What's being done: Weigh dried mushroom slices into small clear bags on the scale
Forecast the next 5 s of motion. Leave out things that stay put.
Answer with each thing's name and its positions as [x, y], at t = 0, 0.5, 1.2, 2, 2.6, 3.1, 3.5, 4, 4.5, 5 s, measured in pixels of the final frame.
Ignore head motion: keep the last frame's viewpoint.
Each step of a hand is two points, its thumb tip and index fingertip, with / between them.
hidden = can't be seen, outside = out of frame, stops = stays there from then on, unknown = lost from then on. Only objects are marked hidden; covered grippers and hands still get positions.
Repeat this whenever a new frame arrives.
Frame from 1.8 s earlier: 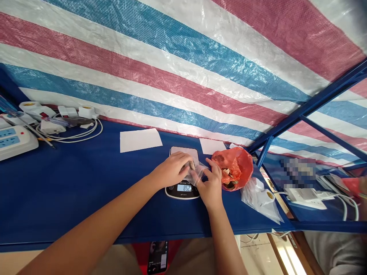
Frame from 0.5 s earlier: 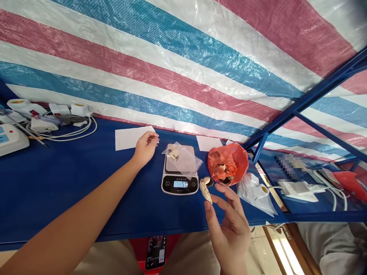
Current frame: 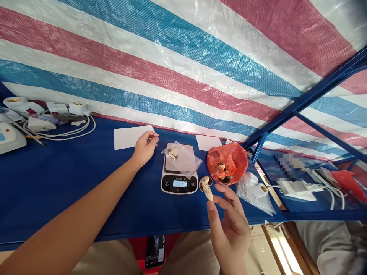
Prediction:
long pale mushroom slice: [208, 191] [210, 191] [234, 185] [255, 175] hidden hidden hidden hidden hidden hidden
curved dark-edged mushroom slice: [205, 181] [205, 181] [205, 181] [205, 181] [205, 181] [201, 189] [205, 189] [201, 169] [189, 162] [185, 156]
left hand: [157, 139]/[157, 137] [158, 139]/[158, 137] [158, 139]/[158, 137] [158, 140]/[159, 138] [159, 140]/[160, 139] [160, 142]/[161, 140] [160, 142]/[161, 140] [166, 144]/[166, 143] [170, 148]/[168, 149] [168, 148]/[168, 148]
right hand: [210, 206]/[209, 199] [213, 205]/[210, 199] [235, 195]/[226, 199] [253, 177]/[249, 181] [211, 182]/[209, 174] [208, 185]/[207, 181] [212, 186]/[212, 185] [208, 169]/[206, 172] [198, 161]/[198, 162] [194, 155]/[194, 159]

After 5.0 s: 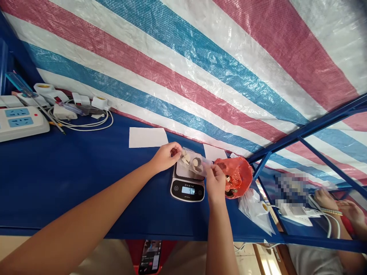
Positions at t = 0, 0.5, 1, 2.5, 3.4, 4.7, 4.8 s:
left hand: [182, 153]/[181, 153] [177, 148]/[177, 147] [172, 145]/[175, 146] [172, 150]/[177, 147] stops
right hand: [206, 164]/[204, 167] [217, 173]/[216, 173] [221, 185]/[219, 185] [212, 186]/[209, 180] [217, 182]/[213, 174] [233, 184]/[234, 186] [223, 191]/[225, 193]

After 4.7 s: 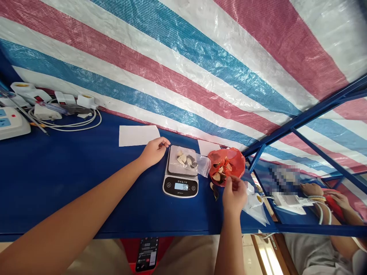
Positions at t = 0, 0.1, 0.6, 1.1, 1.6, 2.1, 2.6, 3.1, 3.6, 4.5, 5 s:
dark narrow mushroom slice: [214, 191] [212, 187] [218, 172] [197, 160] [197, 160] [197, 160] [262, 166] hidden hidden hidden hidden
right hand: [226, 178]/[228, 180] [216, 186]/[220, 188] [216, 175]/[222, 175] [206, 171]/[216, 168] [209, 174]/[217, 173] [204, 169]/[210, 167] [252, 158]/[255, 156] [217, 165]/[213, 159] [237, 151]/[233, 153] [220, 159]/[215, 154] [214, 158]/[212, 154]

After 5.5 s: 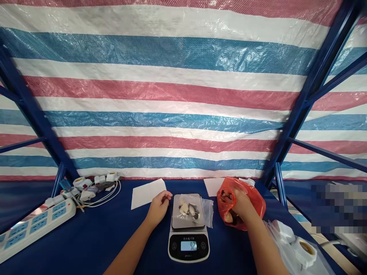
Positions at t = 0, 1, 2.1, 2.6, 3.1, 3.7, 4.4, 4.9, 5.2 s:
small round pale mushroom slice: hidden hidden hidden hidden hidden hidden hidden [229, 180] [195, 201]
right hand: [229, 198]/[225, 190] [239, 184]/[236, 187] [237, 189]/[235, 184] [232, 203]/[229, 194] unknown

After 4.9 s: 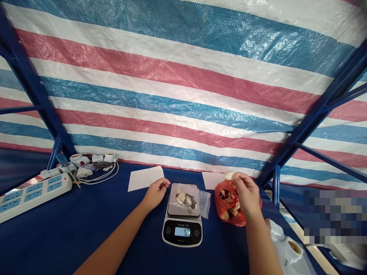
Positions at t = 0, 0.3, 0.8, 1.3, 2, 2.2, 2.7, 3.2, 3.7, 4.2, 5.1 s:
small round pale mushroom slice: [229, 176] [193, 192] [196, 195] [196, 195] [196, 195] [196, 195] [196, 195] [195, 196] [245, 182] hidden hidden
right hand: [233, 176]/[233, 178] [197, 189]/[195, 193] [207, 183]/[209, 191] [204, 185]/[205, 183] [200, 189]/[202, 184] [199, 190]/[201, 185] [194, 196]/[197, 195] [196, 194]/[195, 196] [248, 180]/[247, 179] [225, 179]/[224, 186] [203, 199]/[211, 215]

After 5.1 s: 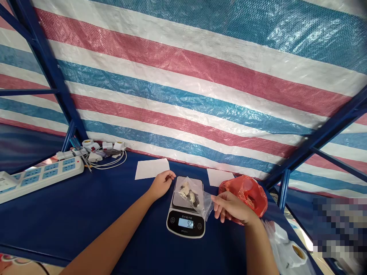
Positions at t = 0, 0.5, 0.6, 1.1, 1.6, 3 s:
small clear zip bag: [195, 198] [189, 193] [192, 193] [215, 199] [195, 194] [195, 194]
curved dark-edged mushroom slice: [193, 197] [189, 194] [190, 194] [211, 200] [191, 194] [191, 194]
right hand: [209, 194]/[216, 211] [202, 186]/[205, 196] [206, 182]/[206, 191] [228, 183]/[227, 193] [222, 178]/[226, 195] [210, 188]/[213, 197]

